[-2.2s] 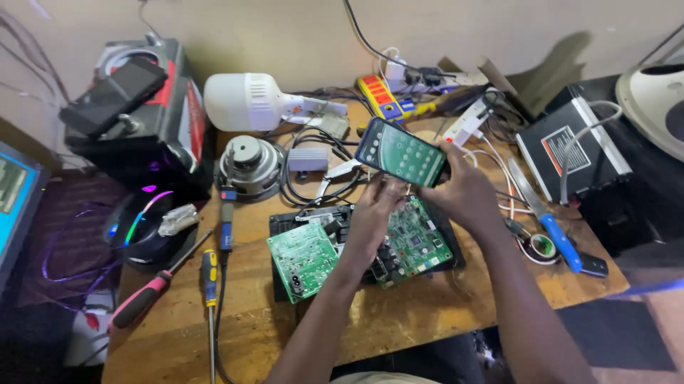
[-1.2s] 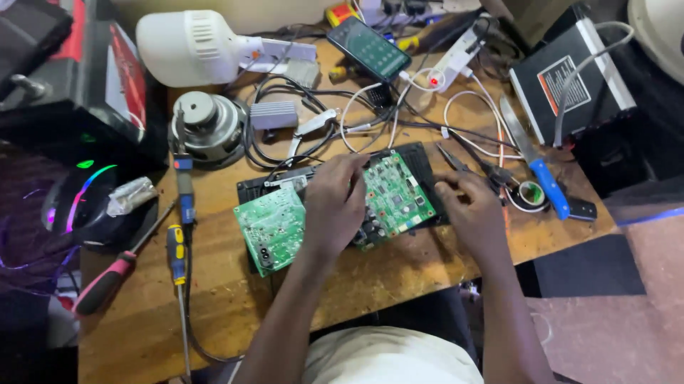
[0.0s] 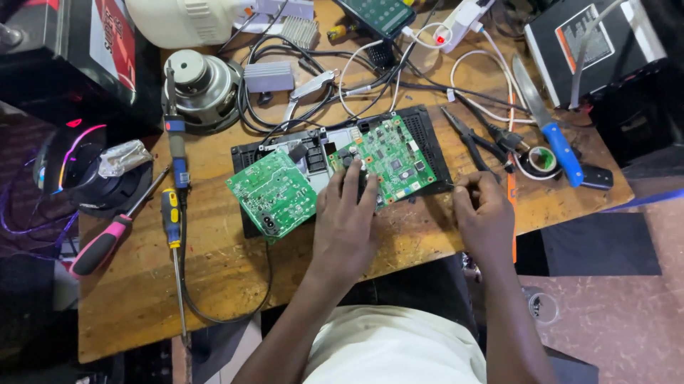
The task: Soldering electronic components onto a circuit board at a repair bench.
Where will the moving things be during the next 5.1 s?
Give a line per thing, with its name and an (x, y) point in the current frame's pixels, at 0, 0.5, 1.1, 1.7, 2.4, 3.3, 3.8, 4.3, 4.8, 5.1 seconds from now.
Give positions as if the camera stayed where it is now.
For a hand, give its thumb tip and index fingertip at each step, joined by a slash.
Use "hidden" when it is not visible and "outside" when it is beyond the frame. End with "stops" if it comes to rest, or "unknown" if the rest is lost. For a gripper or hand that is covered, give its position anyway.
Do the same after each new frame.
large green circuit board with ribbon cable: (383, 165) (370, 165) (372, 176) (372, 183) stops
small green power supply board: (274, 193) (274, 193) (274, 193) (277, 194) (303, 215) (302, 221) (291, 216) stops
left hand: (374, 217)/(374, 179) (339, 193)/(340, 180) (365, 233)/(343, 216) (260, 222)/(234, 204) (284, 248)/(271, 232) (295, 214)/(344, 216) (288, 218)/(335, 210) stops
right hand: (460, 191)/(458, 188) (467, 191)/(455, 179) (434, 195)/(428, 173) (432, 185)/(422, 173) (432, 186)/(423, 174) (427, 184)/(417, 175) stops

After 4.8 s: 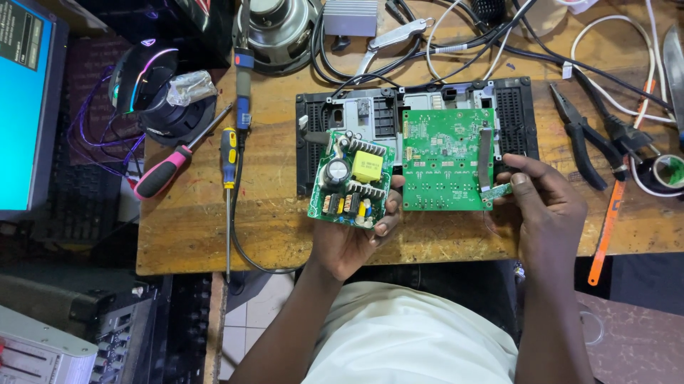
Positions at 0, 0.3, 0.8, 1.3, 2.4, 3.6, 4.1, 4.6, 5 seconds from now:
large green circuit board with ribbon cable: (448, 160) (448, 160) (448, 160) (448, 160) (448, 160) (441, 159) (455, 141) (475, 122) (470, 118)
small green power supply board: (352, 181) (352, 182) (352, 182) (353, 182) (354, 183) (337, 157) (354, 163) (361, 166) (353, 157)
thin piece of solder wire: (487, 222) (487, 222) hidden hidden hidden hidden hidden (500, 201) (513, 196)
left hand: (354, 183)/(401, 181) (354, 182)/(402, 181) (352, 180)/(401, 181) (351, 183)/(403, 181) (348, 178)/(403, 182) (325, 181)/(315, 169) (342, 183)/(327, 170) (351, 187)/(334, 175) (342, 183)/(323, 166)
right hand: (516, 174)/(506, 161) (516, 175)/(506, 160) (516, 175)/(506, 160) (515, 174)/(506, 160) (515, 173)/(506, 161) (489, 192)/(488, 183) (511, 158)/(509, 152) (546, 159)/(536, 147) (566, 178)/(563, 154)

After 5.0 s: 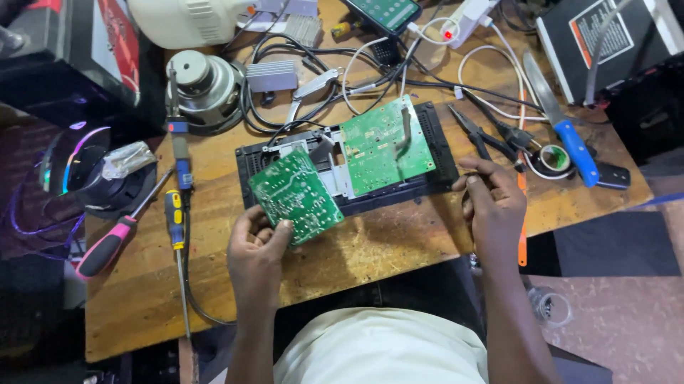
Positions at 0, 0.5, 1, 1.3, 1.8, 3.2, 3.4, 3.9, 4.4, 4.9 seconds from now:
blue and grey soldering iron: (180, 141) (180, 141) (180, 141) (180, 141) (180, 141) (175, 142) (180, 140) (188, 143) (174, 146) (257, 177)
thin piece of solder wire: (438, 203) (450, 195) (449, 193) (449, 192) (449, 189) (456, 183) stops
left hand: (285, 222)/(266, 210) (275, 212)/(260, 197) (285, 212)/(261, 187) (285, 211)/(265, 187) (265, 212)/(263, 191) (189, 168)/(159, 137) (192, 175)/(172, 144) (201, 171)/(182, 160) (171, 170)/(156, 168) (245, 230)/(258, 221)

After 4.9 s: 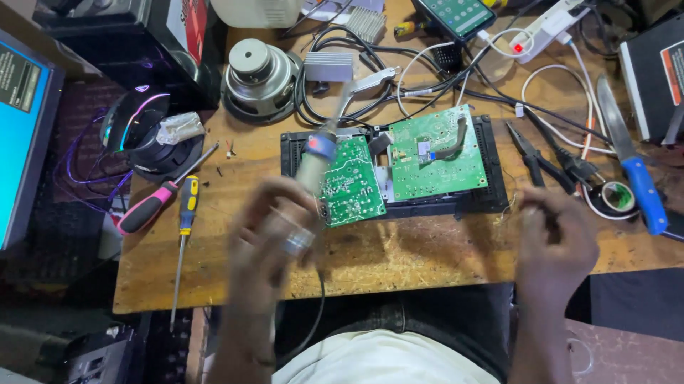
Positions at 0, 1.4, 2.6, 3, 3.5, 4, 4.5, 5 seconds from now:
blue and grey soldering iron: (315, 165) (454, 241) (439, 251) (433, 255) stops
thin piece of solder wire: (507, 208) (338, 139) hidden hidden hidden hidden hidden hidden
left hand: (296, 216)/(308, 209) (343, 142)/(343, 136) (345, 138)/(348, 140) stops
right hand: (537, 208)/(527, 192) (455, 241)/(452, 225) (435, 258)/(438, 239) (427, 259)/(429, 248) (422, 262)/(417, 248) (422, 260)/(416, 253) (423, 258)/(418, 247) (424, 260)/(422, 253)

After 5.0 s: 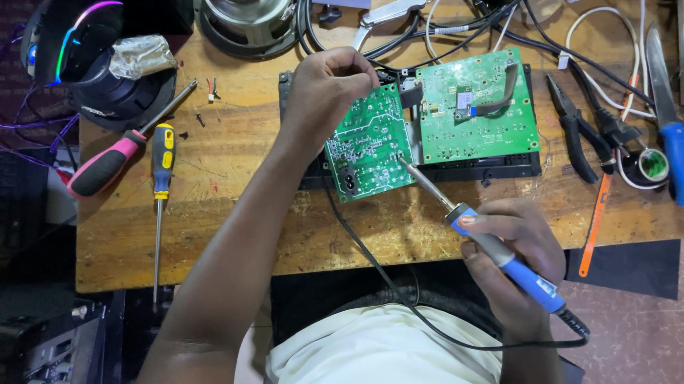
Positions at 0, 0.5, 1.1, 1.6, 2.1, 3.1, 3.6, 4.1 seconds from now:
blue and grey soldering iron: (483, 237) (476, 238) (475, 240) (479, 237) (479, 240) (468, 245) (471, 245) (472, 250)
right hand: (465, 238)/(465, 229) (458, 241)/(456, 232) (457, 244)/(454, 235) (463, 245)/(462, 232) (461, 241)/(462, 235) (450, 248)/(446, 237) (451, 245)/(451, 237) (451, 249)/(451, 240)

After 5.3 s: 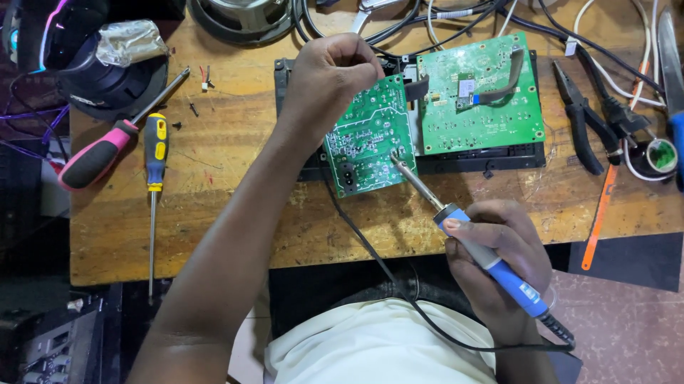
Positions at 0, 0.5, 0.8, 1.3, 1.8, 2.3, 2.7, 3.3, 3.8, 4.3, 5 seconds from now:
blue and grey soldering iron: (470, 240) (471, 236) (472, 235) (477, 232) (490, 232) (486, 235) (484, 237) (489, 230) (489, 233) (480, 246) (476, 249)
right hand: (450, 236)/(450, 231) (449, 230)/(452, 230) (452, 231)/(455, 228) (456, 230)/(461, 227) (473, 232)/(476, 227) (465, 233)/(466, 230) (462, 234)/(465, 233) (467, 224)/(473, 221) (475, 235)/(477, 221) (455, 243)/(458, 237) (455, 242)/(458, 243)

